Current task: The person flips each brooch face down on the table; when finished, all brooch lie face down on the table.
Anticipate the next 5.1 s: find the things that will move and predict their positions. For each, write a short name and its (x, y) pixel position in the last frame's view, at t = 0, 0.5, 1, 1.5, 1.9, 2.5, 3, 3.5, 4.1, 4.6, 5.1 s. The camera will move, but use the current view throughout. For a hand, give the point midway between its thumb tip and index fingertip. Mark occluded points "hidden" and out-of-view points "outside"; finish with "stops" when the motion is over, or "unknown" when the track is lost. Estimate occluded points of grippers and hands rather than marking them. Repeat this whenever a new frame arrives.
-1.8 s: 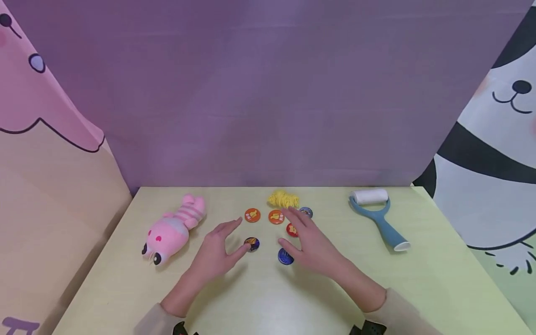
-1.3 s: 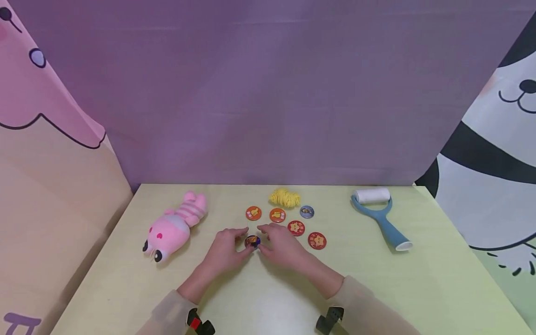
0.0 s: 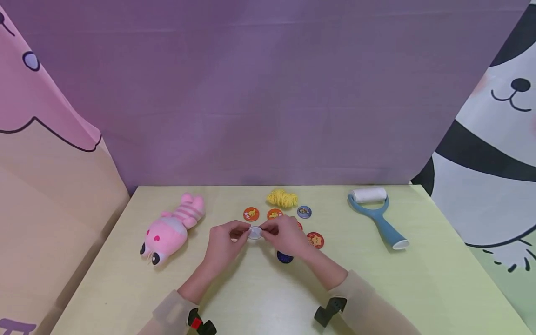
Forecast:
dark blue brooch with orange picture: (255, 234) (256, 234) (256, 237) (255, 240) (253, 242) stops
left hand: (262, 228) (266, 232) (266, 235) (264, 240) (263, 243) (261, 243) (261, 242) (281, 241) (291, 252) stops
right hand: (269, 230) (272, 229) (271, 234) (269, 239) (266, 241) (266, 243) (273, 236) (296, 233) (303, 249) (299, 254) (301, 255)

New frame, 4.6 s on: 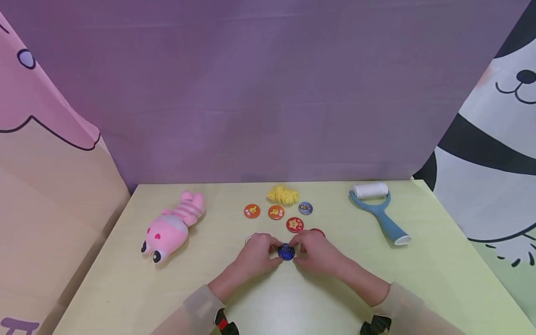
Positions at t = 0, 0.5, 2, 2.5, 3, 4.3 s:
dark blue round brooch: (286, 252) (287, 250) (287, 239) (287, 241) (287, 245) (285, 251)
left hand: (293, 249) (294, 248) (294, 232) (295, 239) (295, 245) (293, 250)
right hand: (301, 250) (302, 251) (304, 235) (303, 236) (300, 246) (297, 249)

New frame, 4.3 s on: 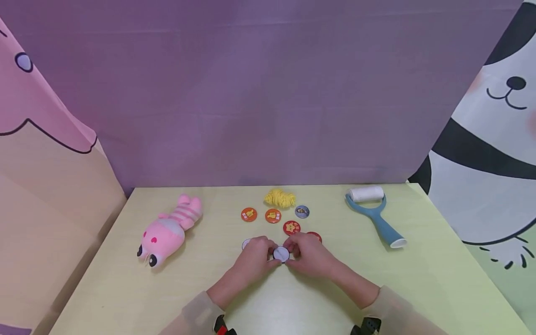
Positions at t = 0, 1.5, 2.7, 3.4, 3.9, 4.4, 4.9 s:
red brooch with yellow star: (314, 236) (314, 236) (313, 241) (313, 240) (311, 227) (316, 217) (317, 215)
left hand: (290, 254) (314, 238) (317, 243) (317, 239) (316, 226) (320, 217) (318, 213)
right hand: (294, 252) (327, 229) (325, 241) (324, 240) (324, 230) (329, 220) (332, 216)

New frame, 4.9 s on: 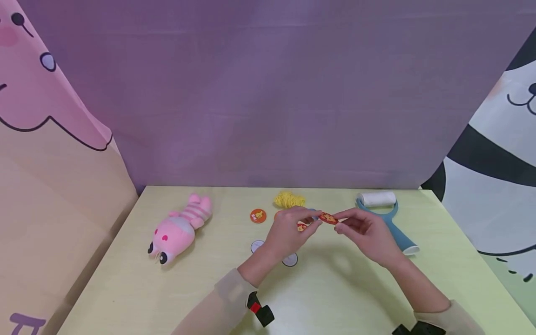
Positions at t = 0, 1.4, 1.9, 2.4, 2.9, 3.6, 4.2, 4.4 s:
red brooch with yellow star: (328, 219) (326, 225) (324, 231) (322, 238) (321, 243) (319, 249) stops
left hand: (330, 217) (331, 225) (329, 230) (329, 237) (326, 242) (325, 248) (321, 248) (305, 237)
right hand: (343, 220) (339, 224) (335, 230) (334, 238) (332, 243) (330, 248) (330, 246) (328, 238)

